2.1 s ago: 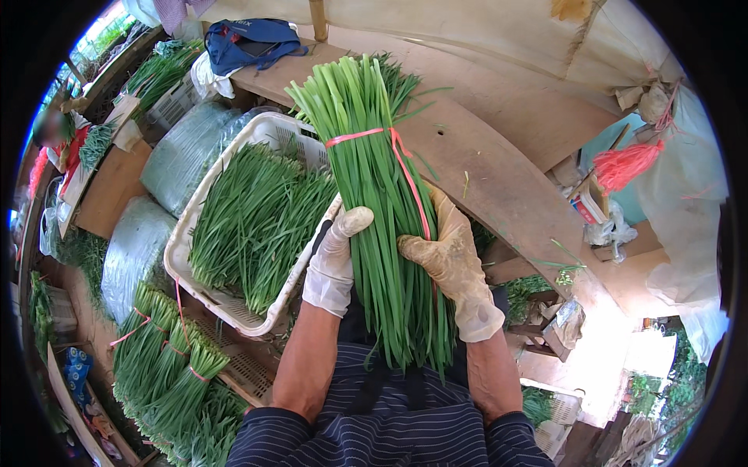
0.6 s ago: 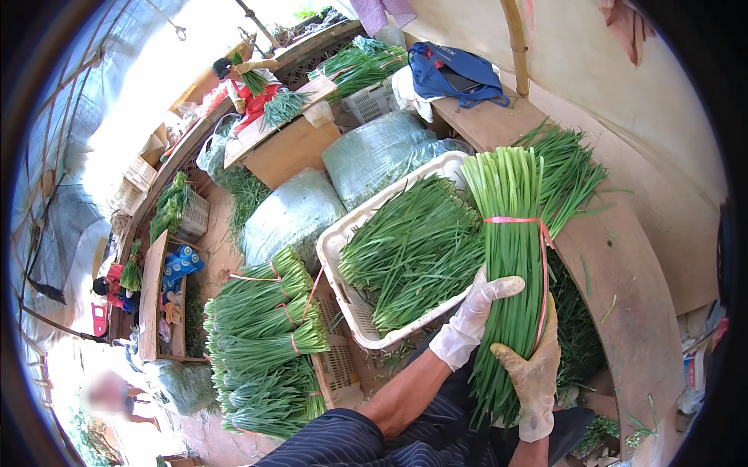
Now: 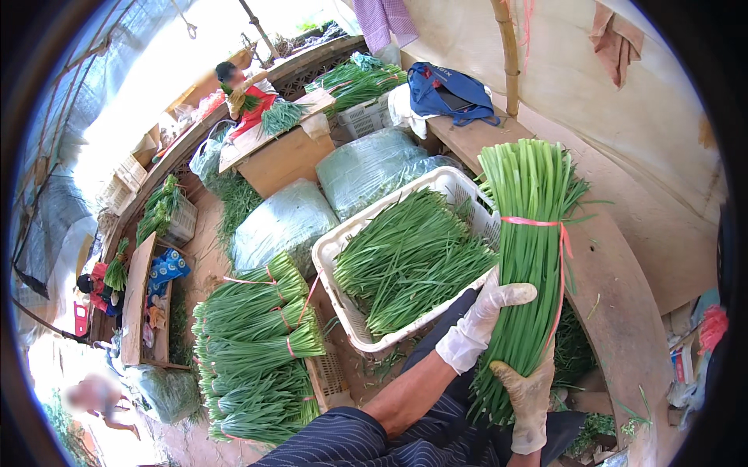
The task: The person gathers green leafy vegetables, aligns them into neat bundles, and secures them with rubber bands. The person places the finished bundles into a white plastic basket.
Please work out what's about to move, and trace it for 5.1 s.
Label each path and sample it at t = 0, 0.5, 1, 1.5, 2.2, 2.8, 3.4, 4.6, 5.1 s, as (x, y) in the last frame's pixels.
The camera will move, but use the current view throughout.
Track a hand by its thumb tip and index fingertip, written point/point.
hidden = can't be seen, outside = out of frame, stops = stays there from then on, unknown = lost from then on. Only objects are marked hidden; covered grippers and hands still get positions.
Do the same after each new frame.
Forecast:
bundle of green chives tied with a red band: (526, 271) (545, 259) (523, 252) (469, 251) (483, 275) (488, 276) (488, 281) (499, 279) (501, 276)
left hand: (530, 292)/(540, 257) (490, 287)/(542, 273) (526, 280)/(558, 247) (467, 229)/(462, 202) (466, 228)/(466, 226) (470, 233)/(476, 225) (465, 228)/(471, 221) (468, 223)/(481, 215) (480, 230)/(494, 216)
right hand: (492, 366)/(538, 317) (510, 376)/(536, 345) (516, 358)/(517, 332) (537, 362)/(530, 343) (567, 350)/(572, 338) (553, 330)/(557, 329) (528, 369)/(530, 364) (536, 399)/(544, 403) (553, 351)/(562, 342)

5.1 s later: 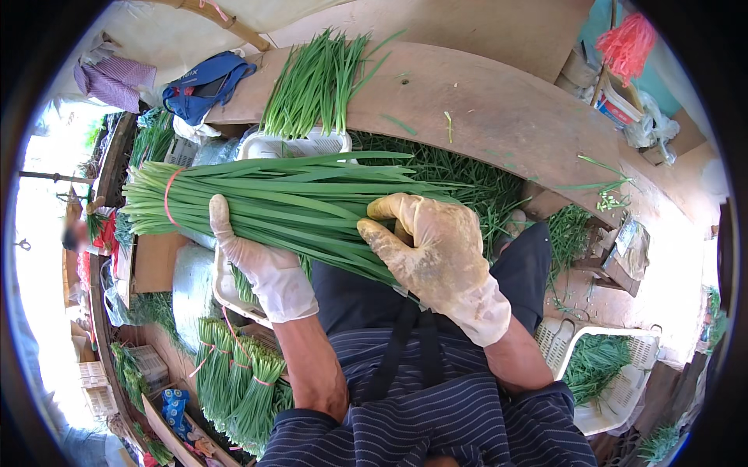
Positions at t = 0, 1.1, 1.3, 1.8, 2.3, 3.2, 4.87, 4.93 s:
bundle of green chives tied with a red band: (280, 207) (321, 205) (315, 198) (319, 184) (293, 193) (304, 217) (323, 224) (327, 222)
left hand: (213, 204)/(230, 173) (241, 195)/(259, 145) (247, 192)/(262, 144) (268, 172)/(281, 138) (255, 176)/(260, 168) (225, 214)/(237, 204) (243, 191)/(263, 173) (247, 184)/(267, 167)
right hand: (369, 230)/(378, 211) (450, 167)/(453, 163) (505, 147)/(497, 151) (401, 238)/(405, 226) (446, 185)/(451, 191) (406, 172)/(412, 175) (404, 244)/(417, 234) (410, 249)/(423, 235)

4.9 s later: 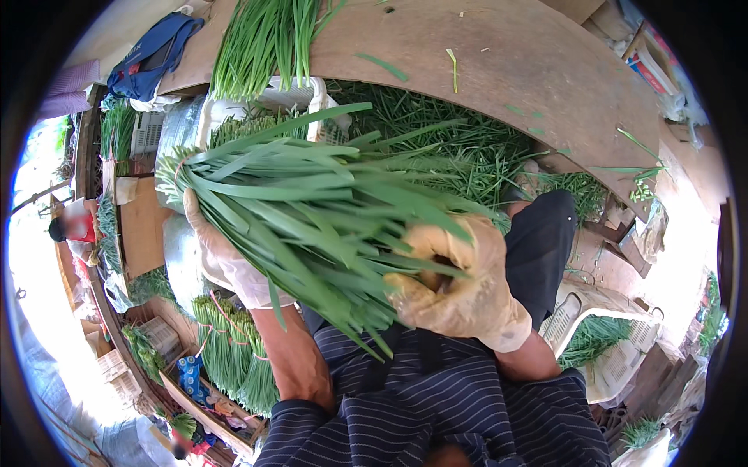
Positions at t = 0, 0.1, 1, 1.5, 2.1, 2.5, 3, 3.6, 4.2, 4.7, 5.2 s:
bundle of green chives tied with a red band: (292, 210) (295, 208) (288, 200) (287, 196) (289, 199) (289, 192) (296, 182) stops
left hand: (187, 194)/(208, 161) (188, 188)/(211, 155) (184, 181)/(202, 150) (191, 184)/(205, 155) (197, 181)/(215, 154) (200, 180)/(220, 152) (199, 173)/(220, 148) (199, 175)/(220, 148) (202, 179)/(220, 154) (198, 179)/(215, 153) (202, 176)/(222, 152)
right hand: (385, 285)/(404, 269) (393, 296)/(411, 279) (537, 149)/(509, 165) (557, 164)/(523, 164) (417, 223)/(428, 234) (368, 214)/(378, 187) (510, 142)/(488, 144) (429, 247)/(438, 258) (397, 223)/(407, 207) (412, 245)/(426, 230) (412, 203)/(424, 212)

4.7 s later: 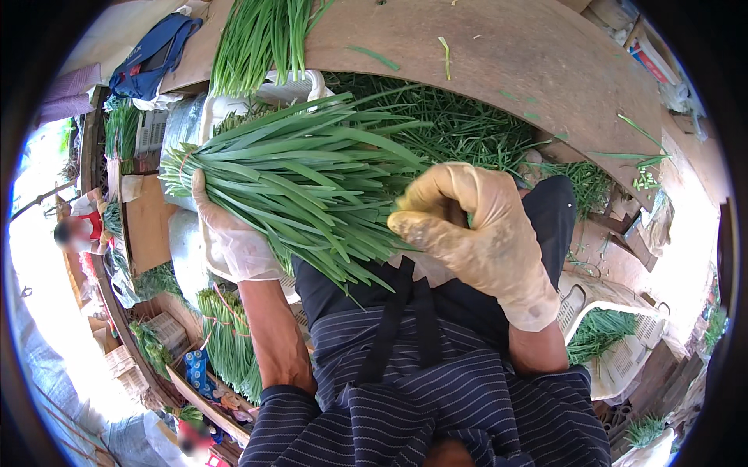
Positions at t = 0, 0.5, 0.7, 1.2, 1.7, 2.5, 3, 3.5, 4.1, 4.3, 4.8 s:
bundle of green chives tied with a red band: (286, 181) (291, 178) (289, 177) (289, 177) (291, 181) (296, 190) (295, 194) (300, 192) (306, 182) (304, 186) (292, 190)
left hand: (197, 173)/(214, 148) (201, 170)/(220, 147) (202, 171)/(218, 148) (204, 170)/(222, 148) (205, 168)/(221, 147) (193, 188)/(216, 152) (186, 205)/(207, 159) (188, 201)/(207, 155) (194, 193)/(215, 148) stops
right hand: (397, 228)/(413, 214) (393, 185)/(407, 195) (371, 204)/(373, 198) (358, 214)/(365, 195) (407, 212)/(414, 201) (384, 279)/(383, 256) (363, 317)/(371, 277) (369, 312)/(375, 288) (376, 279)/(384, 269) (416, 281)/(432, 280) (413, 287)/(422, 259)

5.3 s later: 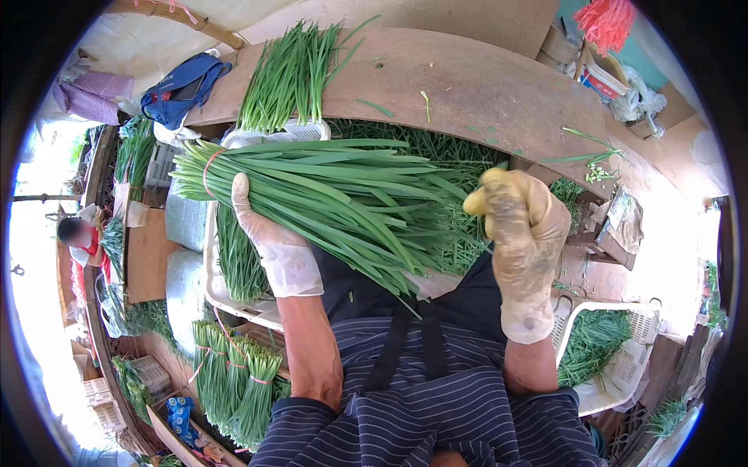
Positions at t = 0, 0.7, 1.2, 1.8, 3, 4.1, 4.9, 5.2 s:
bundle of green chives tied with a red band: (311, 196) (264, 185) (306, 195) (306, 195) (315, 194) (317, 195) (320, 195) (324, 203)
left hand: (243, 177)/(254, 147) (186, 212)/(229, 119) (239, 169)/(269, 136) (250, 170)/(276, 144) (254, 168)/(275, 149) (253, 169)/(274, 150) (257, 169)/(277, 151) (251, 173)/(271, 155)
right hand: (474, 186)/(480, 193) (327, 206)/(322, 189) (437, 165)/(443, 149) (390, 218)/(394, 201) (454, 158)/(453, 154) (419, 183)/(424, 177) (416, 181)/(424, 181) (492, 136)/(501, 157)

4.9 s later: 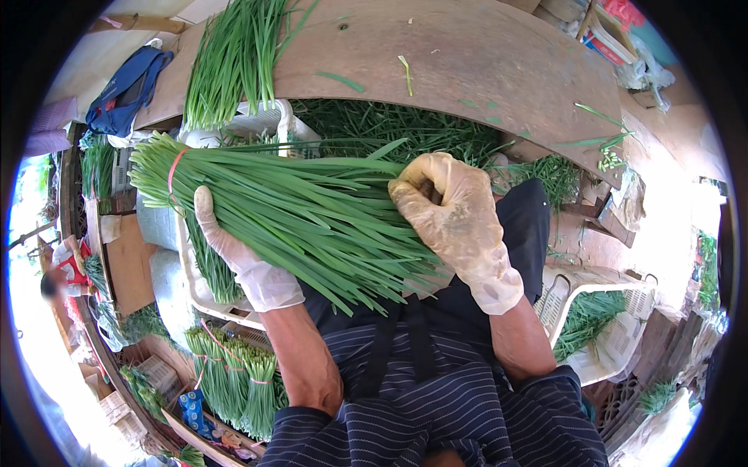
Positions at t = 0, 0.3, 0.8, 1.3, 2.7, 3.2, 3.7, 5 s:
bundle of green chives tied with a red band: (280, 210) (288, 213) (287, 210) (294, 204) (278, 191) (279, 194) (286, 197) (306, 200)
left hand: (199, 198)/(219, 166) (195, 198)/(216, 168) (198, 196)/(216, 163) (196, 196)/(214, 165) (181, 211)/(200, 184) (184, 210)/(203, 185) (190, 207)/(207, 182) (214, 189)/(233, 168)
right hand: (396, 192)/(407, 191) (502, 132)/(512, 161) (397, 232)/(415, 222) (446, 239)/(457, 225) (392, 251)/(389, 228) (399, 189)/(397, 184) (397, 242)/(409, 232) (372, 266)/(389, 268)

